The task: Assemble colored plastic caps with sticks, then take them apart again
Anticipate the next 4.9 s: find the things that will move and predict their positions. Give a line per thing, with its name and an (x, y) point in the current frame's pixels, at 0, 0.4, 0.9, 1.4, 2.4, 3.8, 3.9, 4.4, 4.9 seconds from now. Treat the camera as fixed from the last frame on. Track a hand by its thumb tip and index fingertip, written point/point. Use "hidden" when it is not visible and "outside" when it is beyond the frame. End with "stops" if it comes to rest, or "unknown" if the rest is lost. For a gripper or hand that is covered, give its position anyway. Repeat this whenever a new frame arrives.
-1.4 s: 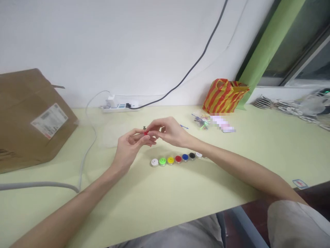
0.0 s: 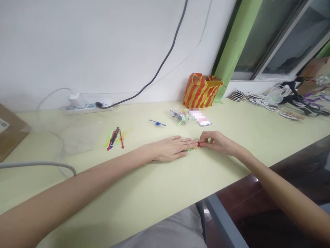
red plastic cap: (200, 145) (198, 144) (198, 145) (197, 146) (170, 158) stops
left hand: (189, 154)/(200, 146) (188, 154)/(199, 147) (186, 154)/(198, 148) (180, 157)/(193, 150) (150, 172)/(168, 161) (116, 161)/(132, 145) (112, 180)/(127, 155) (119, 183)/(134, 163) (139, 174)/(140, 146)
right hand: (200, 145)/(203, 147) (199, 145)/(202, 147) (200, 145)/(201, 147) (198, 146)/(199, 148) (171, 159)/(172, 159) (170, 162)/(166, 154) (166, 166)/(156, 154) (154, 172)/(141, 157) (141, 177)/(134, 154)

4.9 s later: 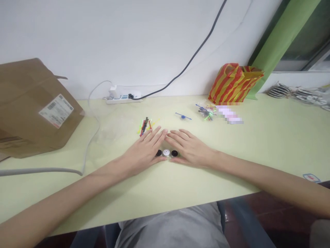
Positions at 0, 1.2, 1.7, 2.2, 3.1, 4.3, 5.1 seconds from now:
blue plastic cap: (183, 117) hidden (160, 130) (152, 132) (154, 132) hidden hidden
blue plastic stick: (183, 116) (182, 115) (162, 127) (168, 135) hidden (157, 132) (157, 132)
left hand: (168, 159)/(168, 134) (155, 142)/(161, 140) (163, 135)/(164, 131) (153, 136)/(151, 140) (163, 137)/(155, 132) (139, 163)/(154, 148) (151, 165)/(169, 156)
right hand: (170, 162)/(164, 141) (183, 116)/(182, 115) (158, 134)/(161, 132) (162, 139)/(169, 138) (152, 137)/(154, 134) (196, 155)/(183, 141) (184, 163)/(167, 153)

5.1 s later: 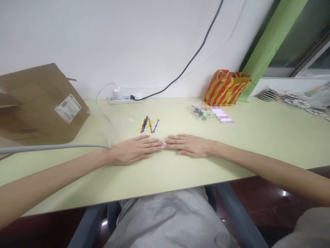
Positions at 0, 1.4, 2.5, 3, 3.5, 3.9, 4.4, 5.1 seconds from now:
clear plastic bag: (201, 112) (201, 112) (196, 111) (195, 110) (189, 115) (187, 116) (187, 113) (186, 108)
left hand: (149, 156)/(165, 148) (139, 133)/(146, 121) (128, 122)/(130, 111) (128, 124)/(134, 114) (131, 134)/(146, 127) (155, 133)/(163, 129) (152, 129)/(157, 124) (144, 129)/(151, 127)
right hand: (178, 155)/(164, 146) (186, 129)/(184, 131) (203, 118)/(200, 118) (200, 117)/(202, 111) (197, 120)/(197, 109) (202, 114)/(203, 111) unknown

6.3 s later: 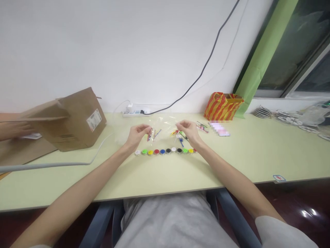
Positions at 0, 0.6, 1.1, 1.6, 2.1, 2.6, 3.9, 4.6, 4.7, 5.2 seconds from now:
clear plastic bag: (164, 132) (165, 135) (166, 135) (163, 117) (126, 123) hidden hidden hidden hidden hidden
blue plastic cap: (181, 140) (181, 140) (181, 140) (181, 140) (181, 140) (181, 140) (175, 128) (163, 134) (163, 136) (161, 138)
blue plastic stick: (181, 142) (181, 142) (181, 142) (181, 142) (181, 142) (181, 142) (175, 128) (165, 134) (164, 135) (163, 138)
left hand: (153, 128)/(153, 131) (154, 129)/(153, 134) (157, 131)/(155, 135) (149, 123)/(156, 124) (130, 125)/(127, 122) (133, 132)/(134, 125) (157, 135)/(161, 134) (165, 139)/(165, 138) (165, 139)/(162, 140) (161, 142)/(160, 143)
right hand: (175, 124)/(177, 126) (177, 122)/(177, 129) (179, 119)/(178, 128) (171, 128)/(173, 126) (184, 124)/(183, 119) (188, 130)/(186, 130) (179, 127)/(178, 129) (165, 133)/(166, 136) (164, 136)/(165, 138) (163, 137)/(165, 140)

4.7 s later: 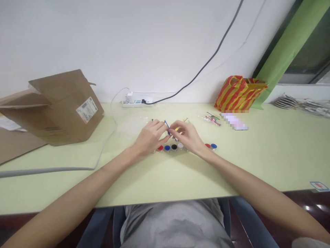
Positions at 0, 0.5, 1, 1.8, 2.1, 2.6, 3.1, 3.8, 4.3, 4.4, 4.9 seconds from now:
blue plastic cap: (169, 132) (167, 136) (167, 136) (144, 121) (144, 126) (143, 135) (141, 140) stops
blue plastic stick: (170, 130) (169, 133) (169, 135) (178, 125) (163, 130) (159, 130) stops
white plastic cap: (185, 127) (185, 127) (185, 127) (185, 127) (185, 127) (185, 127) (185, 127) (185, 125) (182, 117) (175, 122) (169, 133)
white plastic stick: (184, 129) (184, 129) (184, 129) (184, 129) (184, 129) (184, 129) (184, 129) (185, 124) (180, 115) (172, 118) (172, 132)
left hand: (170, 134)/(167, 135) (165, 137)/(164, 138) (165, 140)/(166, 140) (145, 123)/(145, 123) (147, 129)/(150, 128) (144, 138)/(146, 137) (141, 143)/(141, 141) (147, 125)/(147, 128) (162, 128)/(161, 129) (167, 131)/(166, 128) (171, 137)/(171, 136)
right hand: (169, 129)/(170, 132) (168, 131)/(170, 135) (166, 133)/(170, 136) (175, 121)/(177, 121) (167, 122)/(166, 118) (195, 123)/(189, 122) (198, 122)/(191, 124) (187, 127)/(187, 132) (186, 120)/(184, 121) (180, 124)/(178, 124) (171, 135)/(173, 137)

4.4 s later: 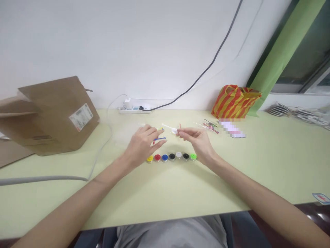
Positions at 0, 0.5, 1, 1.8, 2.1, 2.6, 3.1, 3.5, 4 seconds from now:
white plastic cap: (174, 131) (168, 143) (152, 140) (146, 140) (145, 145) (142, 149) (141, 149) (142, 149) hidden
white plastic stick: (171, 127) (171, 142) (183, 136) (157, 135) stops
left hand: (165, 140)/(164, 137) (170, 146)/(170, 145) (158, 139)/(158, 141) (151, 144)/(150, 143) (150, 151)/(150, 149) (147, 149)/(147, 152) (147, 150)/(146, 153) (146, 150)/(143, 152) (145, 149)/(142, 151)
right hand: (179, 133)/(177, 132) (170, 144)/(172, 146) (181, 135)/(185, 141) (189, 137)/(183, 137) (191, 136)/(185, 139) (194, 136)/(188, 138) (194, 135)/(188, 138) (195, 134)/(189, 137) (198, 129)/(193, 130)

